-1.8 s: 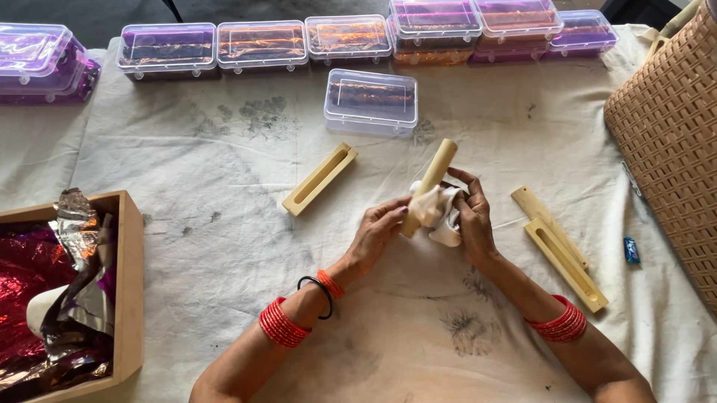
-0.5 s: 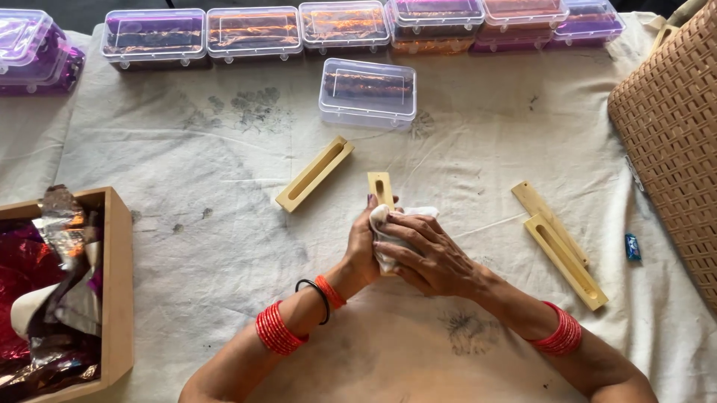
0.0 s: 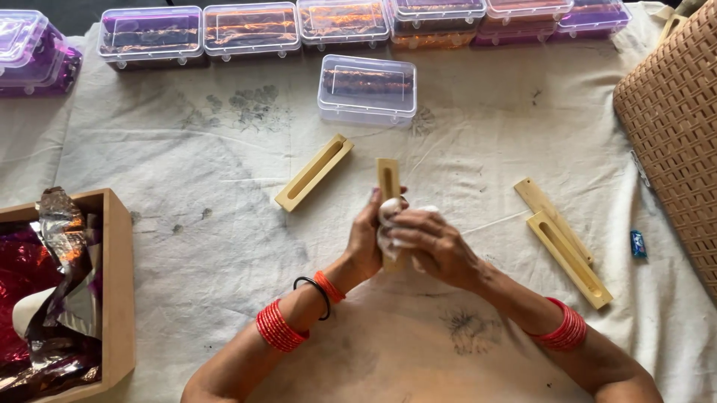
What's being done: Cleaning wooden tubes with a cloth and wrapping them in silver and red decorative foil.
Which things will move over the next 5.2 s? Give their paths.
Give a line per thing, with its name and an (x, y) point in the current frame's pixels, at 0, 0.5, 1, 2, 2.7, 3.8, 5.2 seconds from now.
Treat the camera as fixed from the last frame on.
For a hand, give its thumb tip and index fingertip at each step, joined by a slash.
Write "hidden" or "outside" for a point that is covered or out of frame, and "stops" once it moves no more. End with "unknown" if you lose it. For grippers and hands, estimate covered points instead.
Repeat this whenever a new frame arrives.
grooved wooden tube half: (391, 214) (393, 215) (389, 213) (403, 230) (376, 216) (375, 211) (383, 205)
white cloth: (397, 225) (396, 233) (400, 236) (414, 219) (394, 248) (394, 240) (387, 259)
left hand: (372, 191)/(403, 194) (378, 192)/(410, 197) (378, 192)/(407, 197) (396, 206)/(422, 200) (355, 186)/(391, 196) (361, 183)/(392, 197) (364, 188)/(397, 194)
right hand: (401, 251)/(389, 238) (399, 252)/(393, 241) (395, 259)/(393, 250) (417, 216)/(417, 206) (387, 289)/(374, 282) (403, 263)/(392, 259) (395, 267)/(384, 266)

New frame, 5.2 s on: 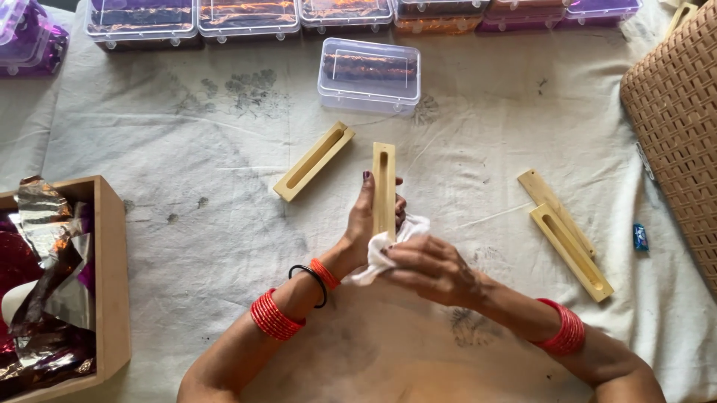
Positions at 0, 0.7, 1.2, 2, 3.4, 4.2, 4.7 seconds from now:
grooved wooden tube half: (384, 194) (393, 195) (402, 205) (395, 195) (416, 220) (411, 217) (404, 213)
white cloth: (388, 249) (406, 222) (402, 210) (398, 216) (434, 189) (429, 194) (426, 196)
left hand: (364, 176)/(398, 183) (382, 179)/(409, 171) (388, 187)/(411, 198) (378, 179)/(408, 183) (417, 200)/(424, 181) (410, 195)/(421, 177) (405, 189)/(419, 189)
right hand: (395, 256)/(384, 256) (397, 249)/(381, 240) (414, 229)/(403, 211) (398, 246)/(383, 229) (431, 214)/(427, 191) (420, 222)/(419, 207) (415, 225)/(413, 207)

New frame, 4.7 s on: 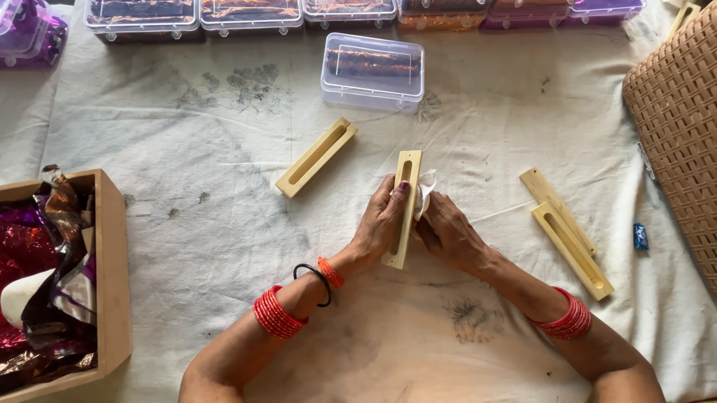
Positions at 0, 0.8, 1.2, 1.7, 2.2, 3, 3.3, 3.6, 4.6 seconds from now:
grooved wooden tube half: (402, 209) (402, 211) (401, 211) (401, 211) (400, 212) (418, 228) (371, 194) (412, 214) (435, 279)
white cloth: (425, 193) (423, 196) (423, 195) (425, 194) (425, 195) (403, 184) (404, 211) (392, 243) (429, 190)
left hand: (403, 185)/(417, 186) (403, 186)/(416, 188) (403, 186)/(416, 187) (404, 187)/(414, 189) (403, 187)/(413, 189) (417, 205)/(423, 189) (365, 173)/(373, 159) (404, 207)/(414, 202) (430, 257)/(440, 245)
right hand: (413, 222)/(412, 203) (413, 223)/(410, 203) (411, 223)/(409, 205) (412, 222)/(410, 208) (411, 223)/(409, 206) (416, 224)/(414, 214) (411, 229)/(402, 224) (401, 243)/(388, 224) (437, 194)/(432, 170)

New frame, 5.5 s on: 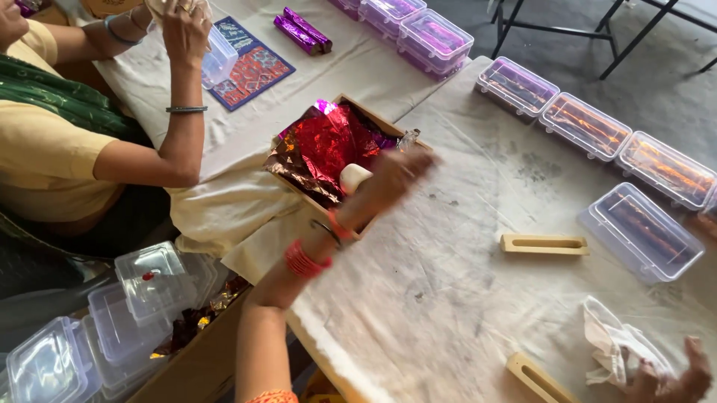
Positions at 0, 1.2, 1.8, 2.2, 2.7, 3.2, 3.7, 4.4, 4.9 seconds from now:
grooved wooden tube half: (543, 383) (543, 383) (543, 383) (543, 383) (543, 383) (543, 383) (543, 383) (595, 355) (716, 394)
grooved wooden tube half: (544, 244) (544, 244) (544, 244) (544, 244) (544, 244) (696, 353) outside outside outside
white cloth: (620, 345) (620, 345) (620, 345) (620, 345) (620, 345) (620, 345) (620, 345) (620, 345) outside
silver and red foil sheet: (325, 146) (348, 154) (326, 126) (369, 129) (504, 249) (546, 275) (562, 296) (561, 260) (568, 332)
white tape roll: (355, 179) (370, 178) (384, 158) (383, 166) (382, 176) stops
left hand: (434, 173)/(442, 165) (341, 128)/(347, 128) (287, 100)/(290, 100) (387, 117)/(384, 108) (531, 291)/(583, 284) (564, 333)/(607, 342) (597, 340)/(642, 341) (604, 318)/(639, 319) (565, 370)/(609, 376)
right hand: (645, 362)/(674, 345) (371, 197)/(364, 162) (373, 170)/(386, 141) (376, 194)/(368, 173) (532, 280)/(556, 243) (621, 370)/(662, 343) outside/(617, 361) (604, 371)/(630, 344) (684, 387)/outside

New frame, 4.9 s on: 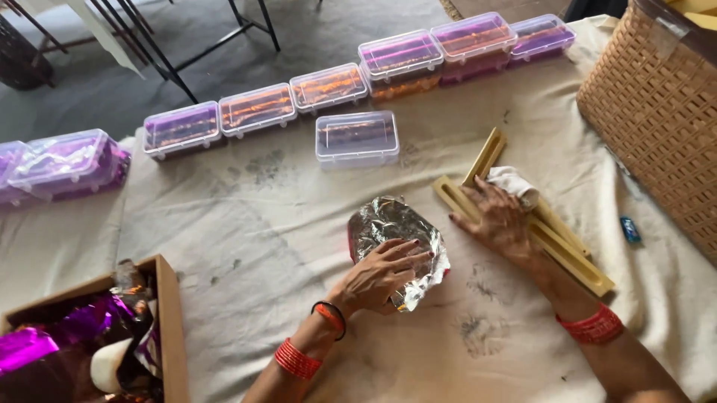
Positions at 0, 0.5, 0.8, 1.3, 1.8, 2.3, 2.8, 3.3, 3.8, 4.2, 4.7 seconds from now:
grooved wooden tube half: (463, 205) (465, 211) (465, 211) (465, 211) (465, 211) (465, 211) (465, 211) (465, 211) (456, 207) (413, 201) (381, 218)
white cloth: (511, 187) (494, 201) stops
silver and red foil sheet: (397, 249) (393, 269) (390, 292) (378, 292) (378, 284) (378, 286) (379, 284) (393, 294) (384, 260) stops
left hand: (397, 303)/(415, 275) (394, 331)/(406, 289) (396, 256)/(396, 238) (395, 246)/(407, 216) (346, 207)/(345, 189) (373, 243)/(378, 215) (386, 262)/(376, 251) (412, 278)/(423, 251) (393, 267)/(406, 241) (389, 274)/(406, 246) (398, 270)/(412, 241)
right hand: (451, 220)/(461, 188) (420, 299)/(403, 269) (406, 320)/(394, 291) (391, 358)/(362, 316) (395, 355)/(365, 315) (394, 355)/(367, 313) (393, 354)/(369, 313) (403, 363)/(378, 320) (454, 227)/(454, 196) (429, 216)/(427, 186) (400, 233)/(384, 202)

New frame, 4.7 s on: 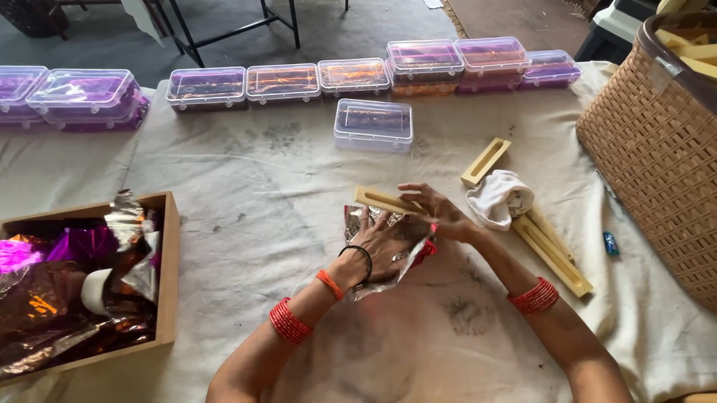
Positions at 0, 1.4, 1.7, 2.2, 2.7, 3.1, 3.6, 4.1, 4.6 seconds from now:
grooved wooden tube half: (394, 204) (388, 224) (391, 227) (391, 227) (391, 227) (391, 227) (391, 227) (388, 229) (385, 232)
grooved wooden tube half: (485, 162) (485, 162) (486, 161) (474, 160) (446, 180) (446, 170) (386, 222) (387, 218) (382, 222)
silver and red foil sheet: (389, 244) (404, 272) (405, 273) (406, 274) stops
left hand: (404, 256)/(421, 230) (433, 393)/(447, 371) (438, 401)/(450, 375) (438, 399)/(451, 373) (440, 402)/(452, 374) (440, 400)/(453, 372) (440, 402)/(454, 372) (402, 260)/(405, 245) (360, 246)/(358, 211)
right hand: (411, 220)/(400, 189) (408, 230)/(396, 206) (468, 174)/(477, 154) (481, 183)/(482, 169) (445, 196)/(458, 176) (446, 190)/(456, 179) (408, 234)/(401, 211) stops

